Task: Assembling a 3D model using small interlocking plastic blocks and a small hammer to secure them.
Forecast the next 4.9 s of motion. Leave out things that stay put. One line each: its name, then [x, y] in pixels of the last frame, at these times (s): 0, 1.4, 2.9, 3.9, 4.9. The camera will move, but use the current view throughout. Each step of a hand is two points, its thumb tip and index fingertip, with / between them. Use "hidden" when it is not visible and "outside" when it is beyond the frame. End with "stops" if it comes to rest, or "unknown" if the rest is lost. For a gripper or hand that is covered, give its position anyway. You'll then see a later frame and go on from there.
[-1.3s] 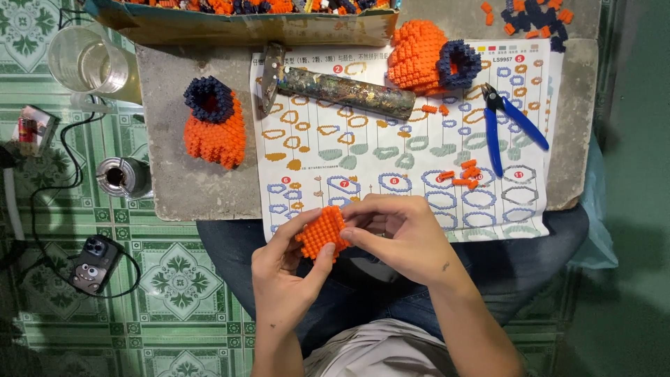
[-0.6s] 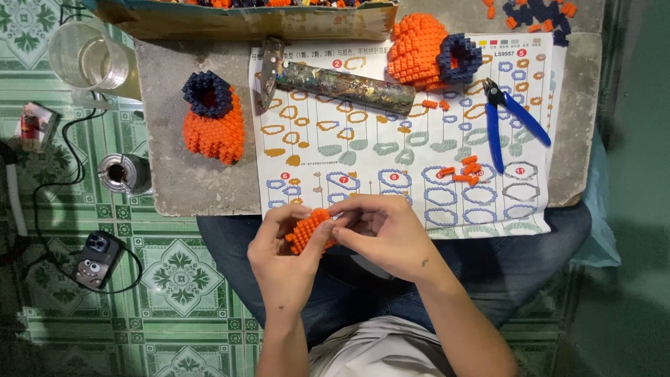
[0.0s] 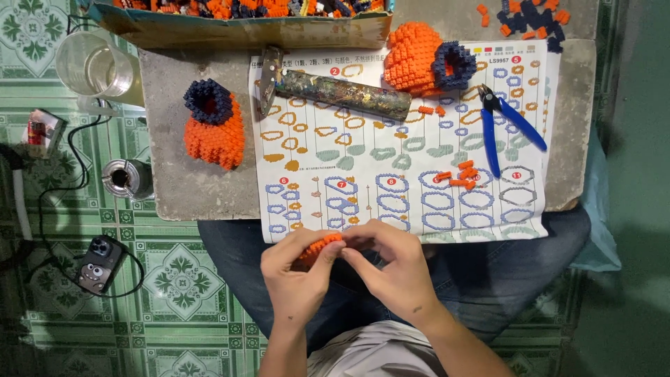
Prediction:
flat orange block assembly: [320, 247] [320, 166] [317, 170] [315, 179] [334, 184]
small worn hammer: [327, 90] [355, 151] [358, 178] [315, 92] [335, 80]
left hand: [342, 245]/[336, 236] [326, 188]/[314, 161] [322, 188]/[311, 161] [327, 195]/[307, 172] [420, 187]/[427, 173]
right hand: [345, 256]/[342, 238] [387, 182]/[368, 141] [385, 215]/[378, 173] [366, 114]/[331, 85] [467, 172]/[465, 163]

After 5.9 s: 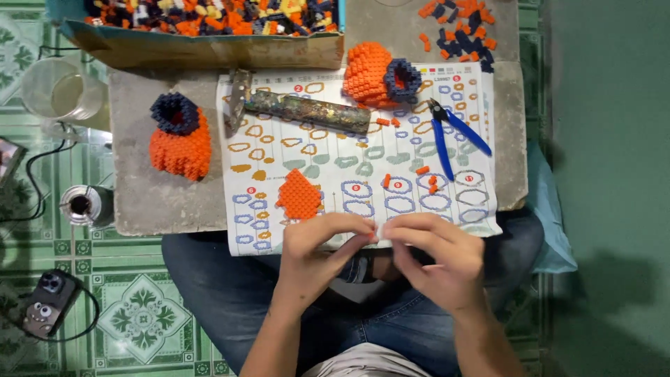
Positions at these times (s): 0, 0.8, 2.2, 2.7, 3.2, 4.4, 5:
small orange block: [374, 237] [370, 239] [361, 230] [359, 233] [360, 238] [357, 244] [358, 245]
small orange block: hidden [373, 238] [362, 228] [361, 232] [361, 236] [356, 240] [370, 244]
left hand: [370, 245]/[368, 233] [365, 254]/[365, 234] [360, 244]/[358, 230] [357, 246]/[355, 234] [358, 256]/[356, 241] [357, 260]/[355, 241] [353, 259]/[345, 224]
right hand: [393, 243]/[389, 233] [382, 248]/[379, 238] [376, 253]/[370, 241] [375, 257]/[371, 243] [376, 255]/[372, 246] [372, 257]/[368, 243] [373, 262]/[364, 231]

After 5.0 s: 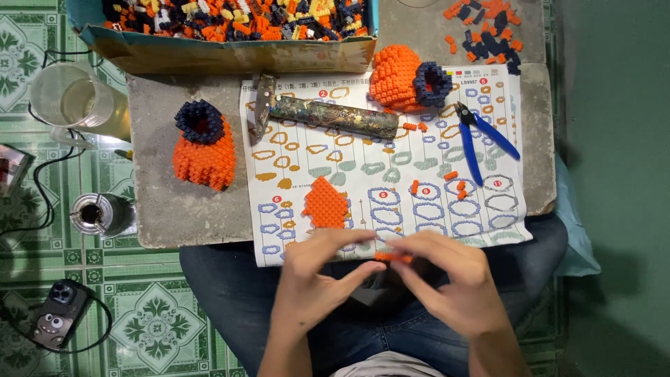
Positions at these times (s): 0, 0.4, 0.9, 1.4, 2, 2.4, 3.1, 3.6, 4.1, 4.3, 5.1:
flat orange block assembly: [326, 204] [327, 202] [365, 235] [364, 245] [362, 246] [359, 245] [354, 244] [346, 241] [343, 239] [342, 239] [352, 251]
small orange block: [383, 257] [393, 244] [413, 239] [402, 235] hidden hidden hidden hidden hidden hidden hidden
small orange block: [401, 259] [409, 245] [421, 240] [406, 236] hidden hidden hidden hidden hidden hidden hidden
left hand: [379, 271]/[370, 235] [347, 208]/[316, 181] [381, 241]/[378, 219] [377, 253]/[378, 227] [373, 252]/[371, 226] [373, 251]/[372, 225] [368, 236]/[363, 217] [368, 231]/[360, 214] [365, 229]/[361, 218] [364, 229]/[362, 220] [383, 249]/[376, 241]
right hand: [398, 273]/[390, 243] [401, 255]/[397, 240] [419, 250]/[419, 238] [407, 252]/[405, 231] [388, 249]/[386, 234] [384, 247]/[383, 234] [381, 240]/[376, 229] [370, 240]/[368, 228] [367, 238]/[365, 228] [365, 238]/[364, 229] [379, 258]/[383, 243]

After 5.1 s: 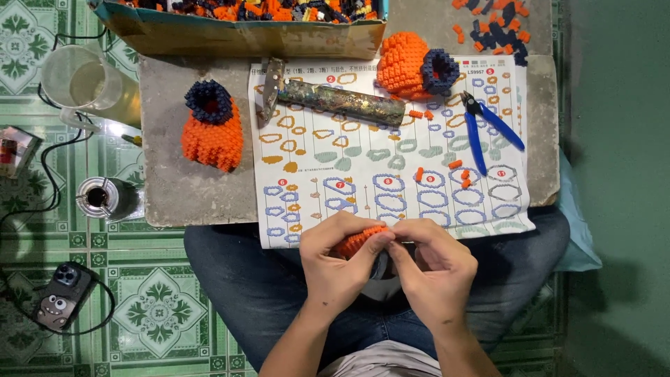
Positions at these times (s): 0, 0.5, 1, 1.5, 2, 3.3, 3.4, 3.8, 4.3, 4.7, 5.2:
flat orange block assembly: [359, 240] [357, 235] [345, 225] [337, 224] [342, 218] hidden hidden [351, 180] stops
left hand: [390, 238]/[383, 230] [388, 235]/[379, 225] [371, 221]/[359, 206] [358, 213]/[347, 204] [364, 216]/[344, 195] [391, 214]/[359, 165] [388, 214]/[365, 164] outside outside outside outside
right hand: [386, 248]/[391, 232] [382, 247]/[387, 228] [436, 175]/[431, 159] [489, 170]/[484, 164] [465, 188]/[466, 175] [438, 188]/[433, 165] [412, 177]/[407, 150] [375, 160]/[373, 120] [378, 163]/[369, 135] [380, 165]/[375, 144] [380, 164]/[374, 143]

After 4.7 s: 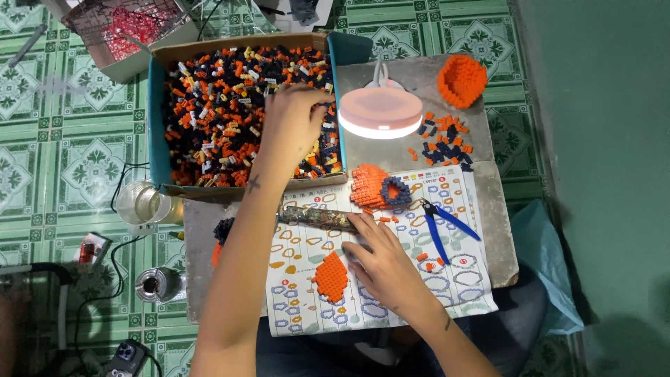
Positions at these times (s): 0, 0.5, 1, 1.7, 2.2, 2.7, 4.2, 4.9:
left hand: [321, 107]/[332, 100] [326, 112]/[326, 110] [248, 134]/[255, 130] [276, 129]/[286, 116] [262, 123]/[268, 116] [247, 114]/[253, 132] [226, 130]/[228, 112] [218, 118]/[236, 143]

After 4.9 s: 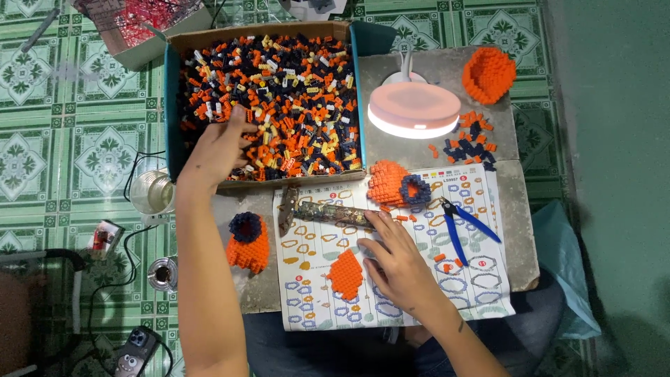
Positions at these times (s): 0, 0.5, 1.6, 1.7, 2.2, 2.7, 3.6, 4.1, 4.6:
flat orange block assembly: [345, 274] [345, 274] [345, 274] [345, 274] [345, 274] [345, 274] [372, 310] [396, 364] [399, 369]
tiny orange block: hidden hidden hidden hidden hidden [388, 309] [410, 317] [413, 351] [412, 354]
left hand: [238, 106]/[254, 132] [216, 102]/[257, 123] [249, 131]/[246, 105] [249, 131]/[246, 100] [245, 155]/[210, 103] [385, 316]/[381, 300] [386, 308]/[374, 293] [401, 359]/[397, 339] [404, 366]/[397, 345]
right hand: [366, 261]/[360, 244] [366, 262]/[361, 244] [368, 254]/[359, 238] [368, 253]/[360, 237] [389, 265]/[382, 253] [393, 323]/[394, 316] [410, 321]/[413, 317] [415, 363]/[419, 355] [415, 369]/[418, 358]

